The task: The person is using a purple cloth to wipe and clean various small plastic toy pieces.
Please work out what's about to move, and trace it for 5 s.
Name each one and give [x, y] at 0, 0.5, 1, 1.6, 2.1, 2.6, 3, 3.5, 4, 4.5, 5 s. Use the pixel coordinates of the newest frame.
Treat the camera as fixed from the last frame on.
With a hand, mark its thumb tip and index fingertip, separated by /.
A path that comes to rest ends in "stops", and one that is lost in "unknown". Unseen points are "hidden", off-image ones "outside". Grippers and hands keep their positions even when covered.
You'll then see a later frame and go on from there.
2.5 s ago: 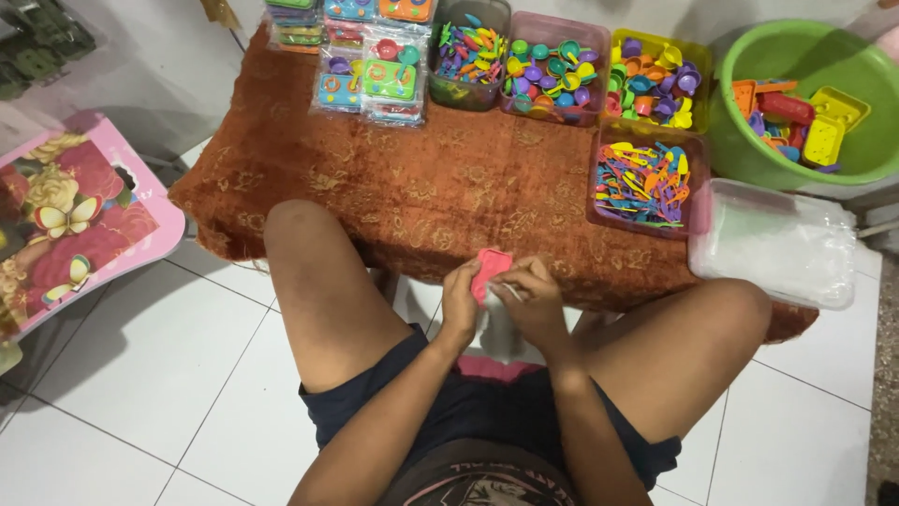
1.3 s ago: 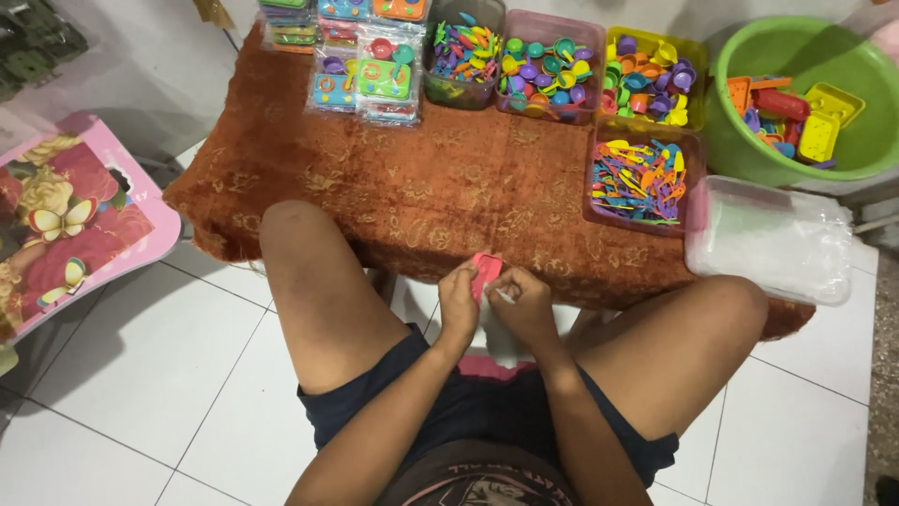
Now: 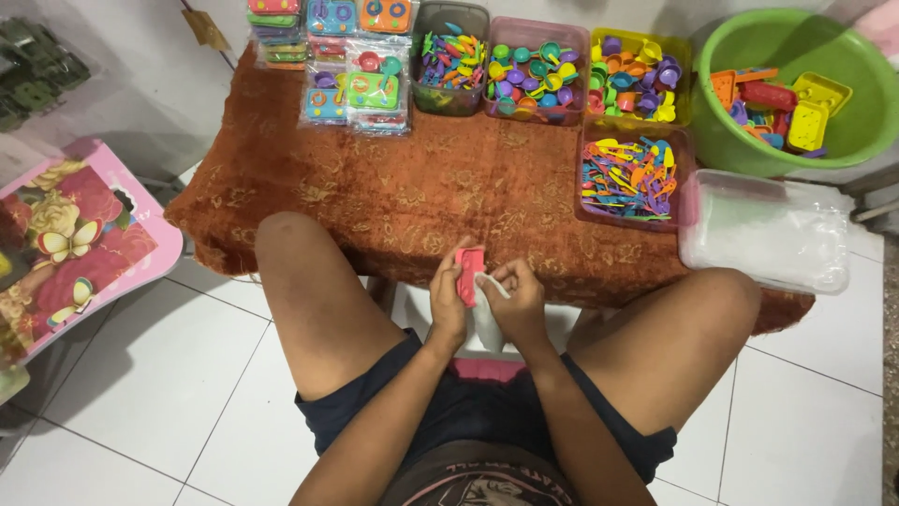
pink toy stove: [468, 271] [449, 265] [463, 260] [492, 266] [492, 275] [464, 284] [462, 287] [456, 278] [450, 268] [462, 285] [469, 285]
purple cloth: [487, 312] [470, 277] [479, 286] [511, 258] [497, 249] [473, 257] [465, 266] [458, 270] [461, 272] [475, 274] [484, 268]
left hand: [459, 268]/[469, 240] [434, 254]/[437, 237] [443, 246]/[443, 237] [484, 265]/[484, 260] [490, 268]/[504, 254] [448, 252]/[490, 253] [443, 258]/[475, 259] [430, 244]/[452, 255] [412, 237]/[463, 245] [437, 257]/[481, 267] [443, 249]/[486, 270]
right hand: [478, 279]/[495, 276] [462, 300]/[456, 273] [483, 281]/[485, 262] [504, 265]/[515, 252] [499, 267]/[495, 248] [480, 281]/[473, 261] [473, 285]/[462, 264] [458, 294]/[444, 275] [458, 297]/[446, 288] [474, 283]/[464, 273] [489, 276]/[477, 269]

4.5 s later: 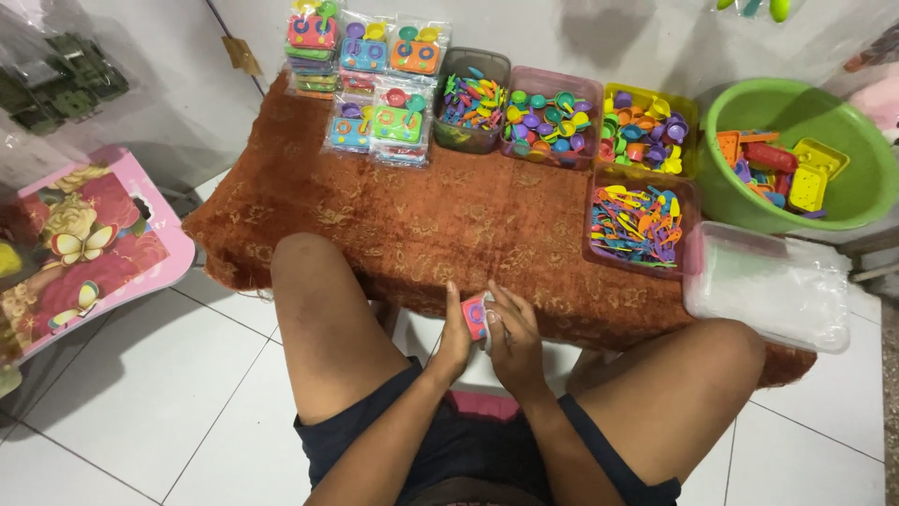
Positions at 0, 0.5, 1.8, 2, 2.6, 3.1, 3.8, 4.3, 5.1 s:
pink toy stove: [475, 316] [482, 317] [480, 302] [471, 295] [475, 318] [476, 317] [474, 320] [462, 304] [461, 298]
left hand: [453, 287]/[494, 299] [459, 279]/[498, 303] [466, 280]/[492, 282] [443, 281]/[473, 286] [446, 281]/[490, 287] [446, 286]/[488, 284] [460, 278]/[488, 282] [426, 271]/[471, 276] [420, 276]/[455, 267]
right hand: [489, 314]/[479, 304] [503, 309]/[491, 301] [479, 320]/[470, 316] [472, 327]/[465, 324] [488, 316]/[480, 310] [501, 310]/[492, 306] [483, 320]/[474, 308] [475, 331]/[465, 318] [482, 321]/[478, 294]

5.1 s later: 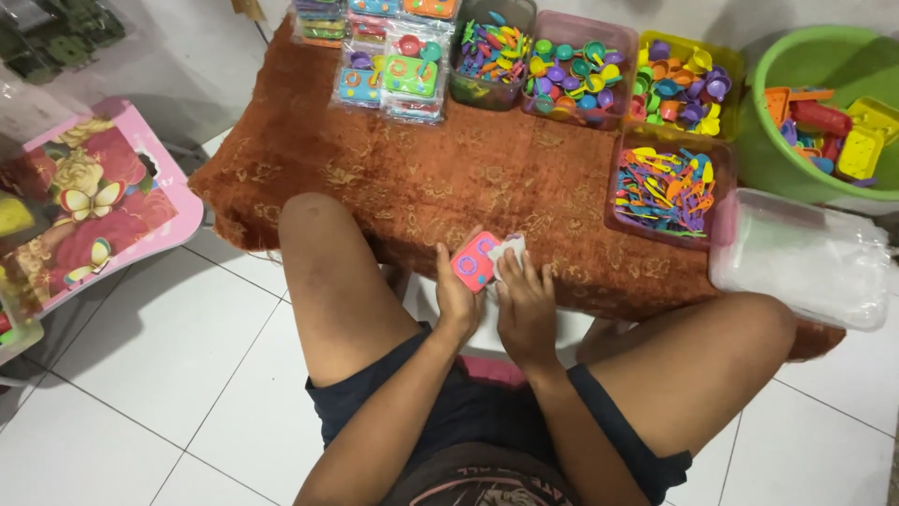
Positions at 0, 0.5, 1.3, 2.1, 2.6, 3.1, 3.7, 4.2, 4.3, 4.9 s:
pink toy stove: [476, 261] [497, 274] hidden hidden [498, 276] [501, 274] [494, 268] [497, 276] stops
left hand: [433, 238]/[471, 229] [466, 246]/[500, 255] [468, 236]/[489, 240] [487, 246]/[512, 241] [494, 256]/[507, 235] [494, 253]/[509, 240] [478, 245]/[503, 248] [485, 248]/[506, 273] [487, 247]/[506, 270] [478, 250]/[504, 275]
right hand: [497, 286]/[495, 258] [520, 273]/[517, 246] [485, 298]/[485, 273] [499, 287]/[502, 261] [496, 294]/[503, 258] [508, 291]/[499, 259] [497, 290]/[488, 263] [503, 281]/[507, 249] stops

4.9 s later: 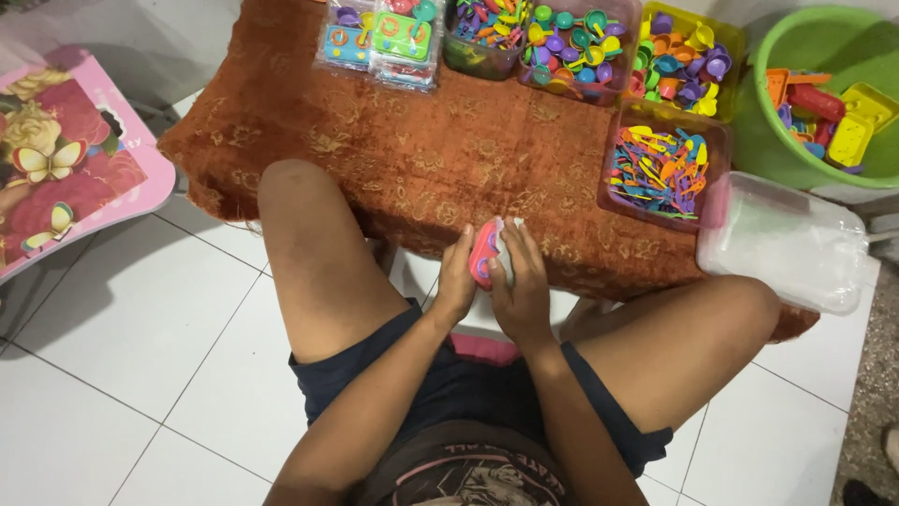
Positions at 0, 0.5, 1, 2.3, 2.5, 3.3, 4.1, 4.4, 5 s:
pink toy stove: [485, 254] [474, 261] [470, 244] [483, 266] [476, 254] [470, 249] [506, 194] [531, 171] [532, 146]
purple cloth: [504, 246] [495, 239] [493, 232] [497, 232] [487, 247] [483, 255] [567, 255] [569, 256] [572, 207]
left hand: [467, 227]/[493, 254] [460, 224]/[488, 253] [432, 218]/[478, 210] [466, 233]/[507, 235] [454, 228]/[502, 224] [425, 219]/[478, 216] [505, 183]/[488, 167] [533, 179]/[520, 145] [525, 172]/[571, 169]
right hand: [492, 260]/[500, 229] [484, 266]/[482, 234] [483, 263]/[481, 242] [494, 254]/[494, 242] [484, 261]/[480, 255] [474, 269]/[474, 271] [621, 250]/[610, 254] [621, 249]/[611, 252] [674, 99]/[672, 94]

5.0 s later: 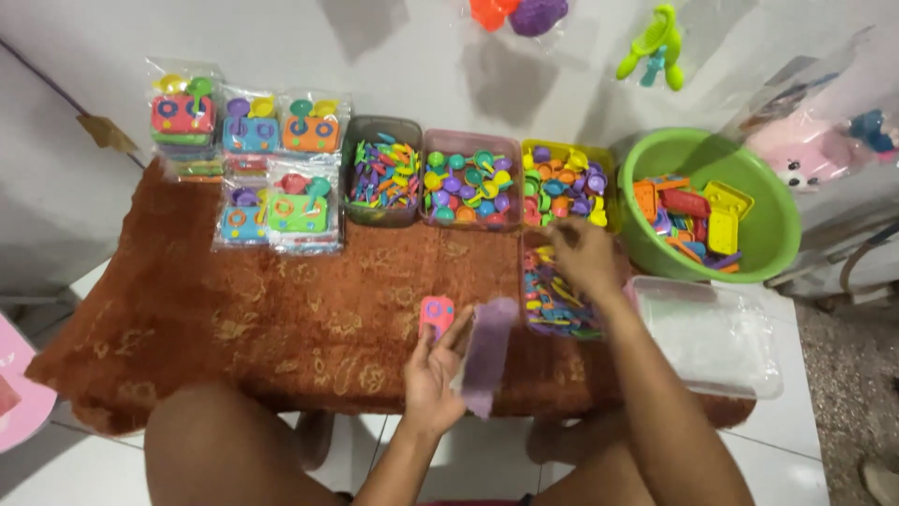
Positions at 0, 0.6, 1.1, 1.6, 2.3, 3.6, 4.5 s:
purple cloth: [486, 353] [481, 354] [471, 352] [452, 331] [442, 362] [453, 367] [447, 370]
small green toy pan: hidden hidden hidden hidden [456, 320] [461, 345] [458, 347]
left hand: [433, 328]/[477, 315] [448, 340]/[461, 332] [429, 338]/[453, 328] [416, 323]/[440, 311] [414, 328]/[436, 312] [444, 339]/[440, 339] [437, 339]/[438, 339]
right hand: [551, 235]/[549, 229] [541, 204]/[550, 199] [537, 198]/[549, 199] [548, 178]/[557, 175] [454, 342]/[462, 333] [458, 365]/[470, 325] [455, 371]/[461, 324]

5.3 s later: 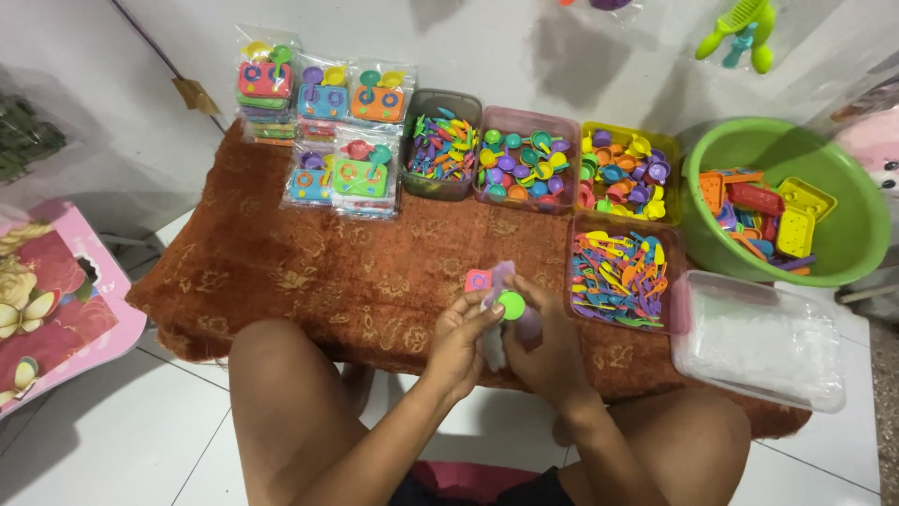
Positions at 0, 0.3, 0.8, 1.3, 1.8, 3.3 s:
left hand: [498, 306]/[491, 292] [488, 297]/[485, 297] [487, 315]/[489, 290] [492, 298]/[502, 305] [486, 292]/[497, 308] [478, 293]/[490, 297]
right hand: [509, 325]/[515, 281] [509, 324]/[523, 277] [513, 329]/[516, 282] [514, 348]/[503, 292] [518, 338]/[503, 296] [505, 336]/[500, 294]

